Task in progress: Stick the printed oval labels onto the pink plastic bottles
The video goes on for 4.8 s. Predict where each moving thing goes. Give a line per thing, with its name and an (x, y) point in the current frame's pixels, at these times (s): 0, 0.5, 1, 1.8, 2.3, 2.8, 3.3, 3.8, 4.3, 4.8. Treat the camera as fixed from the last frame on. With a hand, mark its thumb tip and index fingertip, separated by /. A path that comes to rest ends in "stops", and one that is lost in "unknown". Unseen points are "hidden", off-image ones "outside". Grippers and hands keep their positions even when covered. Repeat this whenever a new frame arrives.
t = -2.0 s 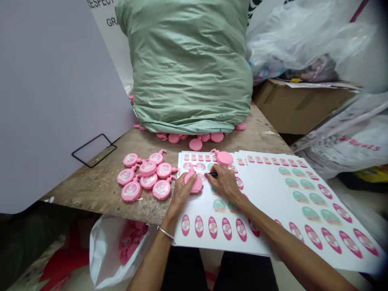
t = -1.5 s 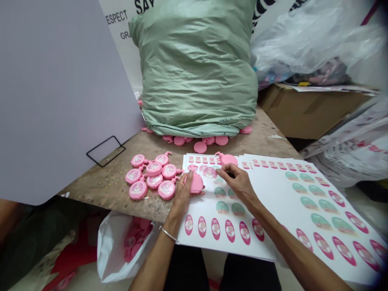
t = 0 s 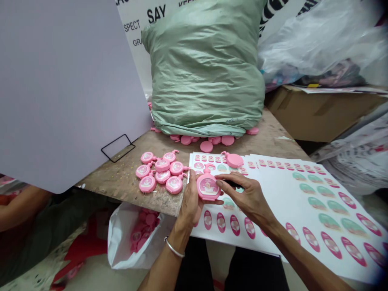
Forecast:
pink plastic pump bottle: (208, 188) (207, 187) (210, 198) (155, 171) stops
pink plastic pump bottle: (235, 161) (235, 161) (235, 161) (223, 174) (193, 183) (195, 184) (197, 186) (198, 186) (205, 188) (204, 187)
small black blade tool: (230, 184) (230, 183) (219, 179) (232, 193) (211, 171) (209, 172) (207, 160) (225, 171) (227, 184) (225, 182)
pink oval label: (208, 187) (207, 185) (210, 195) (155, 170) stops
pink oval label: hidden hidden hidden hidden hidden hidden (199, 161) (204, 173) (206, 186) (204, 185)
left hand: (191, 169)/(209, 171) (214, 181)/(213, 176) (206, 187)/(209, 187) (206, 181)/(205, 174) (197, 175)/(193, 174) (198, 178)/(196, 179) (201, 181)/(199, 180) (190, 170)/(203, 176) (194, 171)/(208, 175) (192, 171)/(206, 174)
right hand: (218, 182)/(215, 179) (217, 181)/(214, 178) (204, 185)/(211, 169) (232, 168)/(223, 183) (210, 169)/(211, 171) (205, 171)/(208, 172) (198, 162)/(208, 165) (212, 168)/(207, 167) (214, 182)/(211, 180) (212, 181)/(209, 178)

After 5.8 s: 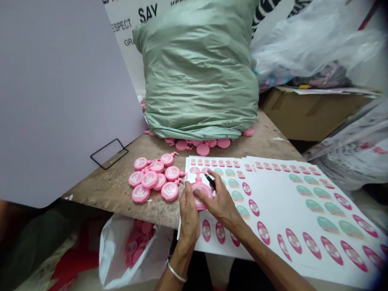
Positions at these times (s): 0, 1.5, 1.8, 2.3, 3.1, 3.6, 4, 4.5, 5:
pink plastic pump bottle: (201, 195) (137, 164) stops
pink plastic pump bottle: hidden (201, 175) (201, 173) (201, 174) (203, 178) (212, 191) stops
small black blade tool: (210, 181) (219, 168) (219, 169) (218, 168) (235, 173) (240, 192) (236, 191) (235, 189) (230, 180)
pink oval label: (201, 193) (137, 163) stops
pink oval label: hidden (211, 170) (211, 170) (211, 170) (215, 173) (215, 192) (212, 192) stops
left hand: (193, 186)/(194, 181) (206, 169)/(202, 167) (206, 166)/(203, 165) (205, 166)/(203, 166) (195, 164)/(203, 166) (200, 176)/(213, 175) (198, 177)/(211, 175) (196, 176)/(210, 174) (213, 186)/(212, 181)
right hand: (200, 189)/(210, 169) (217, 167)/(217, 169) (218, 169)/(218, 171) (215, 168)/(217, 169) (222, 170)/(218, 168) (223, 187)/(218, 183) (220, 187)/(216, 182) (219, 186)/(216, 181) (221, 183)/(225, 173)

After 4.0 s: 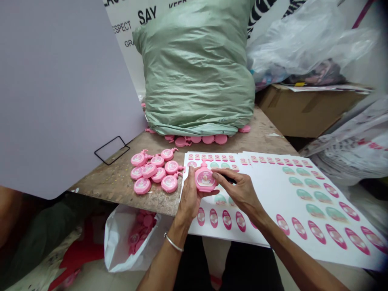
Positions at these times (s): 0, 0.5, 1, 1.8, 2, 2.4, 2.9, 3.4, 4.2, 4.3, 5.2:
pink plastic pump bottle: (205, 180) (205, 179) (204, 181) (159, 164) stops
pink plastic pump bottle: hidden hidden (220, 139) (220, 140) (219, 141) (210, 183) (199, 190) (190, 171) (190, 172) (191, 172) (201, 178)
small black blade tool: (228, 178) (226, 176) (223, 169) (222, 172) (222, 172) (221, 173) (213, 174) (200, 160) (200, 160) (200, 160) (223, 169)
pink oval label: (206, 179) (204, 178) (204, 179) (159, 161) stops
pink oval label: (192, 164) (192, 164) (192, 164) (192, 164) (192, 164) (192, 164) (192, 164) (192, 164) (192, 164) (192, 164) (203, 174)
left hand: (193, 167)/(206, 165) (192, 166)/(205, 165) (207, 174)/(207, 171) (159, 156)/(157, 156) (157, 155)/(153, 153) (209, 172)/(216, 173) (199, 182)/(201, 182) (192, 164)/(191, 165) (192, 166)/(190, 166) unknown
right hand: (214, 175)/(211, 171) (213, 174)/(211, 170) (215, 172)/(219, 164) (219, 137)/(225, 138) (220, 137)/(223, 142) (216, 176)/(219, 186) (206, 176)/(206, 174) (201, 161)/(201, 163) (199, 163)/(202, 164) (199, 162)/(202, 163) (211, 172)/(207, 170)

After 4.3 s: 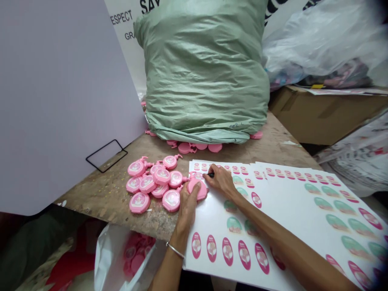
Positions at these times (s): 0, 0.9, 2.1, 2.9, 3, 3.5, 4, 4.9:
pink plastic pump bottle: (198, 190) (214, 204) (223, 213) (225, 212) (225, 212) (215, 212) (133, 207) hidden
small black blade tool: (210, 175) (249, 201) (255, 208) (256, 208) (255, 208) (248, 189) (232, 188) (237, 181)
pink oval label: (198, 175) (218, 200) (224, 210) (225, 211) (225, 211) (214, 208) (136, 203) hidden
bunch of labelled pink bottles: hidden (151, 196) (151, 196) (151, 196) (151, 196) (151, 196) (151, 196) (109, 235)
right hand: (206, 174)/(209, 175) (230, 201)/(223, 195) (238, 209)/(230, 199) (240, 210)/(233, 200) (240, 210)/(233, 200) (228, 207)/(240, 177) (227, 183)/(230, 180) (126, 254)/(115, 222)

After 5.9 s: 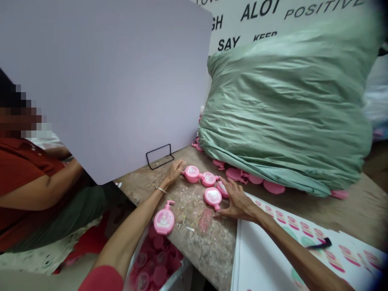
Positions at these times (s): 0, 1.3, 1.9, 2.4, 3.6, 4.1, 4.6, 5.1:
pink plastic pump bottle: hidden hidden hidden hidden hidden (256, 197) (254, 230) (246, 253)
small black blade tool: (319, 246) (319, 246) (319, 246) (322, 250) hidden (387, 239) outside outside
white printed label sheet: (294, 263) (294, 263) (294, 263) (294, 263) (294, 263) (294, 263) (294, 263) outside
bunch of labelled pink bottles: (209, 186) (195, 180) (147, 288) hidden hidden hidden hidden hidden
left hand: (188, 161)/(189, 165) (127, 237)/(137, 240) unknown
right hand: (217, 212)/(221, 176) (185, 187)/(187, 177) (137, 289)/(137, 280) (330, 252)/(316, 248) (283, 181)/(280, 177) (380, 240)/(363, 234) outside outside

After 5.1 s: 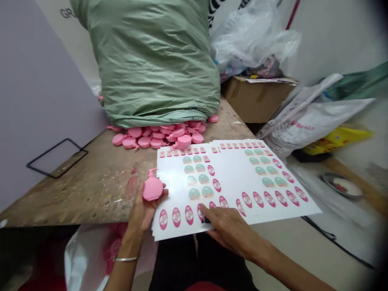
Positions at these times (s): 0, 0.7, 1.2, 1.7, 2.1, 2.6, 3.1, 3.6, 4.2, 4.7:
pink plastic pump bottle: (153, 189) (139, 186) (162, 190) (159, 191) (168, 195) stops
small black blade tool: (205, 218) (253, 213) (287, 210) (260, 190) (189, 184) (189, 185) (191, 187) (189, 186) (190, 187) (198, 181)
white printed label sheet: (193, 188) (201, 185) (255, 177) stops
left hand: (146, 181)/(156, 180) (130, 179)/(143, 176) (158, 183)/(166, 182) (163, 183)/(166, 182) (169, 186)/(171, 184) (167, 186)/(170, 185) (168, 185)/(170, 186) (169, 188)/(169, 185) (169, 187)/(170, 185) (157, 187)/(165, 183)
right hand: (211, 233)/(199, 211) (236, 219)/(228, 219) (298, 209)/(284, 207) (259, 194)/(257, 191) (191, 184)/(192, 187) (190, 185)/(191, 190) (188, 187)/(191, 188) (190, 185)/(191, 188) (187, 186)/(191, 187) (188, 181)/(188, 179)

